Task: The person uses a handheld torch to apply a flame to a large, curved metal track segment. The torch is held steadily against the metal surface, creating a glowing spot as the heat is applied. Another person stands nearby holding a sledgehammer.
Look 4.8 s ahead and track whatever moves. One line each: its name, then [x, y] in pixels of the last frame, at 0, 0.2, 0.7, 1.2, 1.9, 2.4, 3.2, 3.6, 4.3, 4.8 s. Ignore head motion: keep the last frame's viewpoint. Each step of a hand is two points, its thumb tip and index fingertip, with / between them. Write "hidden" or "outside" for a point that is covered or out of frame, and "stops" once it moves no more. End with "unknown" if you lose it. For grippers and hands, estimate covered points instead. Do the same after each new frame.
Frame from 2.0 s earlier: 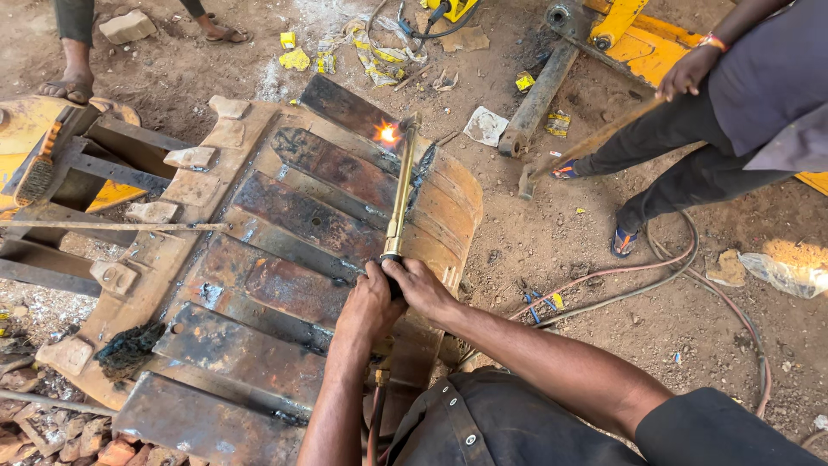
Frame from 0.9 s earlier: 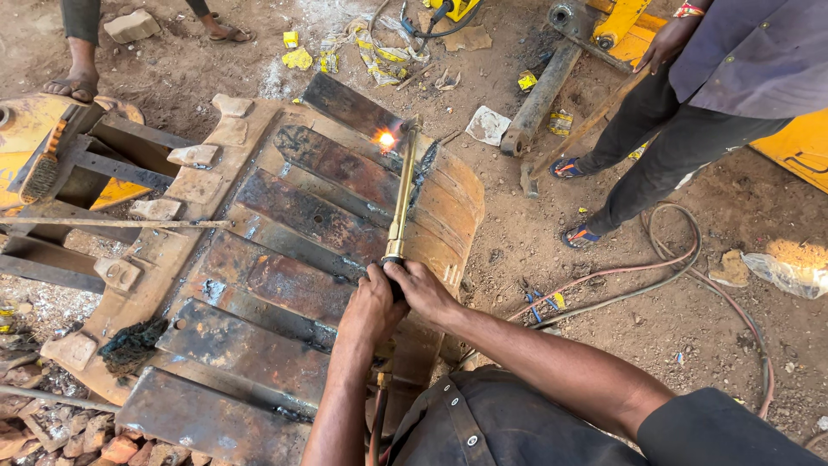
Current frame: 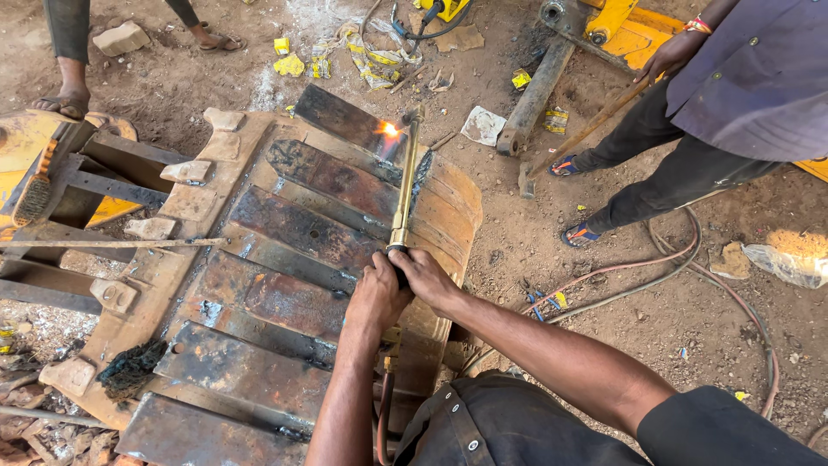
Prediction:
brass gas torch with black grip: [400, 233] [396, 239] [389, 256] [387, 270] [397, 244] [402, 231] [388, 263] [385, 274] [396, 247] [400, 233]
left hand: [409, 290]/[382, 266] [407, 295]/[379, 274] [401, 317]/[373, 296] [399, 333]/[369, 309] [409, 302]/[380, 281] [410, 288]/[385, 265] [399, 325]/[370, 300] [397, 338]/[367, 313] [408, 306]/[380, 283] [407, 292]/[383, 267]
right hand: [394, 254]/[392, 269] [390, 260]/[387, 274] [383, 281]/[385, 295] [379, 296]/[378, 310] [393, 266]/[391, 285] [393, 253]/[394, 270] [379, 288]/[383, 301] [375, 301]/[380, 314] [390, 270]/[392, 285] [394, 257]/[394, 271]

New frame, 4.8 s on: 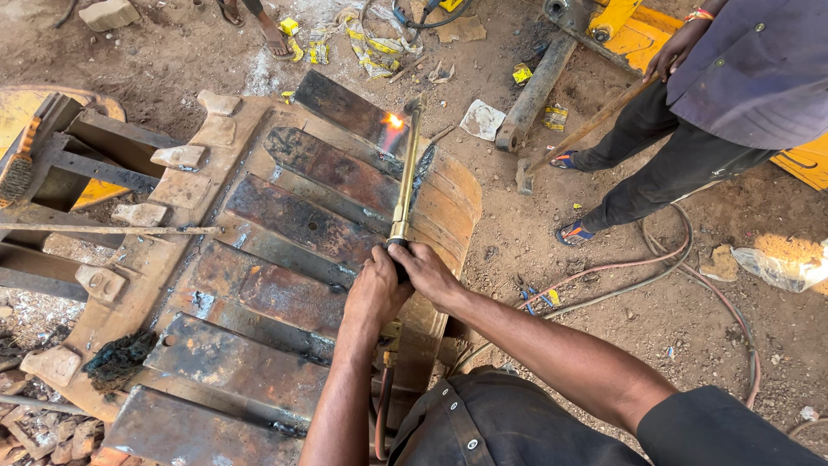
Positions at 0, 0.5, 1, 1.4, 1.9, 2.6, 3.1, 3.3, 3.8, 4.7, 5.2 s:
brass gas torch with black grip: [400, 225] [391, 241] [386, 258] [383, 264] [393, 239] [397, 222] [390, 240] [387, 246] [382, 261] [399, 231] [397, 241]
left hand: [405, 285]/[382, 259] [402, 301]/[373, 276] [397, 323]/[367, 294] [395, 333]/[365, 304] [404, 299]/[375, 276] [405, 282]/[378, 256] [399, 299]/[371, 275] [399, 308]/[369, 283] [395, 328]/[364, 300] [408, 288]/[382, 264] [408, 301]/[380, 276]
right hand: [393, 249]/[392, 263] [385, 266]/[385, 277] [378, 283]/[379, 294] [373, 291]/[376, 305] [385, 263]/[389, 279] [390, 244]/[396, 263] [384, 264]/[383, 278] [380, 272]/[383, 286] [374, 288]/[377, 302] [392, 253]/[389, 266] [392, 265]/[389, 275]

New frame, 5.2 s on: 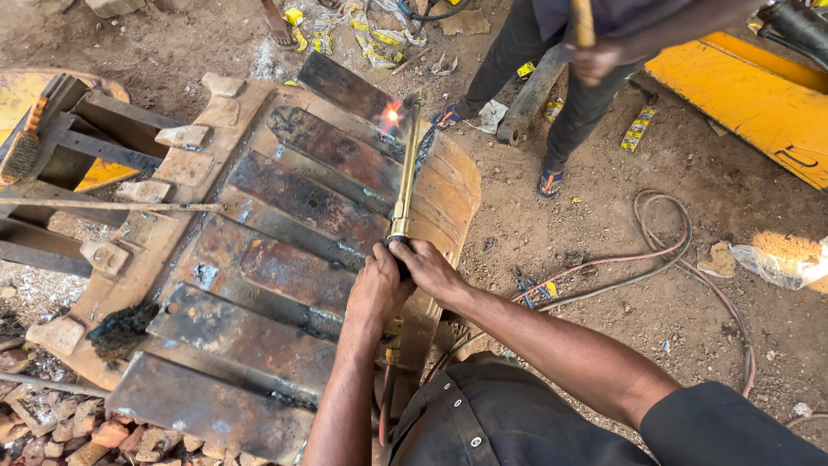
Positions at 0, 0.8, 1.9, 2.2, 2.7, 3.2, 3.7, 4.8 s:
brass gas torch with black grip: [400, 223] [218, 430] outside outside outside outside outside outside
left hand: [411, 281]/[383, 257] outside outside outside outside outside outside outside
right hand: [395, 245]/[392, 257] outside/[264, 454] [520, 427]/[528, 425] [542, 441]/[549, 443] [508, 425]/[511, 422] [527, 389]/[533, 390] [520, 388]/[524, 386] [508, 415]/[514, 407]

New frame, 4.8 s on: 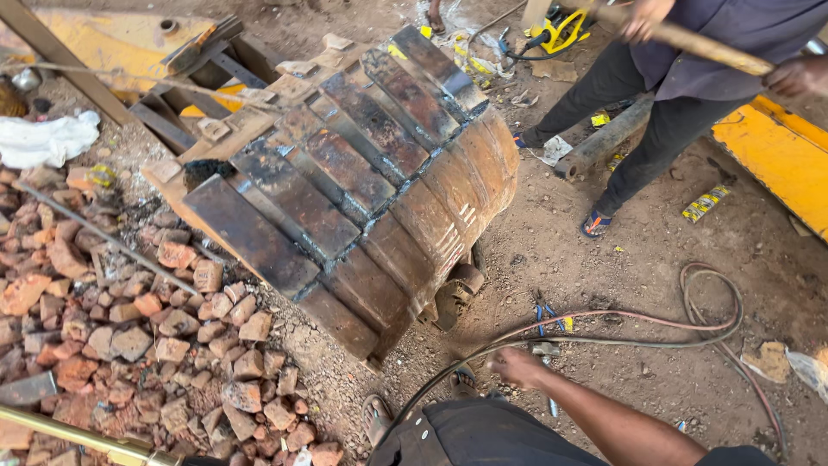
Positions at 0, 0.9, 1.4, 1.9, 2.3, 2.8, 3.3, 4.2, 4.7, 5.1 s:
brass gas torch with black grip: [145, 456] [472, 250] [531, 225] [528, 190] [517, 178] [508, 169] [504, 180] [512, 169] [506, 181] [504, 182]
left hand: [270, 407]/[231, 409] [508, 295]/[492, 274] [477, 264]/[475, 255] [401, 291]/[403, 287] [441, 251]/[435, 257] [480, 206]/[477, 202] [521, 203]/[504, 195] [525, 194]/[511, 183] [519, 208]/[507, 200] [517, 209]/[507, 199]
right hand: [485, 364]/[494, 367] [492, 336]/[483, 275] [513, 266]/[511, 243] [513, 224]/[511, 209] [506, 208]/[504, 199] [503, 200]/[498, 192] [499, 209]/[496, 211] [507, 204]/[505, 203] [497, 213]/[498, 212] [502, 215]/[497, 213]

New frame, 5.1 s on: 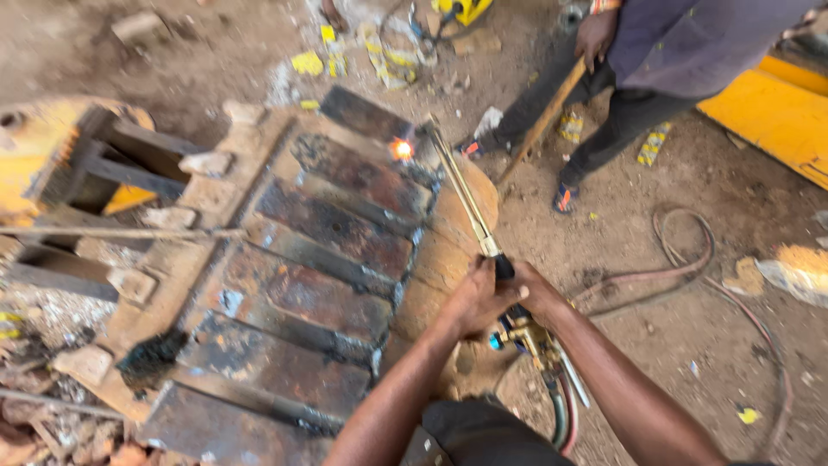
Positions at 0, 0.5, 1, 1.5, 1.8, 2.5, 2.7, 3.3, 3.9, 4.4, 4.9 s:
brass gas torch with black grip: [489, 246] [498, 251] [490, 251] [496, 259] [497, 246] [499, 239] [496, 250] [497, 266] [490, 268] [490, 268] [493, 259]
left hand: [523, 295]/[500, 269] [530, 301]/[504, 281] [519, 298]/[494, 271] [525, 308]/[504, 287] [526, 293]/[508, 274] [530, 288]/[507, 264] [531, 303]/[507, 281] [526, 315]/[510, 293] [516, 313]/[513, 295] [517, 313]/[506, 294] [520, 303]/[506, 280]
right hand: [497, 285]/[488, 279] [503, 288]/[495, 287] [489, 290]/[484, 286] [496, 299]/[492, 297] [499, 285]/[496, 282] [502, 280]/[499, 274] [503, 295]/[500, 287] [504, 304]/[500, 290] [521, 304]/[515, 276] [517, 305]/[515, 275] [514, 298]/[516, 266]

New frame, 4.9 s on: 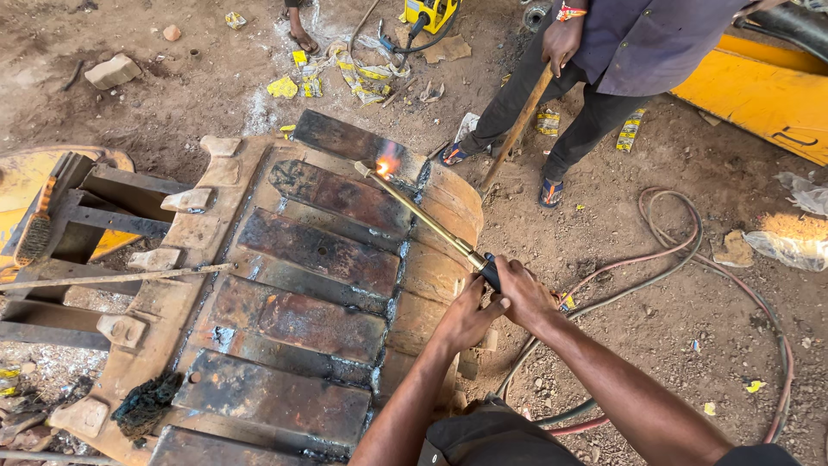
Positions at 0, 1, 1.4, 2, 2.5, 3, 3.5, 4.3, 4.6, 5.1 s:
brass gas torch with black grip: [475, 259] [477, 249] [477, 256] [482, 233] [489, 233] [492, 252] [488, 243] [483, 230] [485, 240] [485, 253]
left hand: [504, 301]/[490, 278] [505, 292]/[495, 273] [509, 300]/[496, 281] [511, 274]/[494, 257] [524, 288]/[489, 250] [529, 306]/[495, 270] [525, 298]/[489, 262] [522, 283]/[486, 259] [519, 288]/[493, 274] [520, 289]/[498, 291]
right hand: [501, 295]/[499, 263] [508, 282]/[498, 254] [495, 293]/[498, 264] [498, 261]/[495, 250] [497, 276]/[493, 264] [505, 300]/[503, 289] [497, 285]/[493, 275] [492, 271]/[488, 261] [494, 282]/[490, 272] [498, 284]/[488, 284]

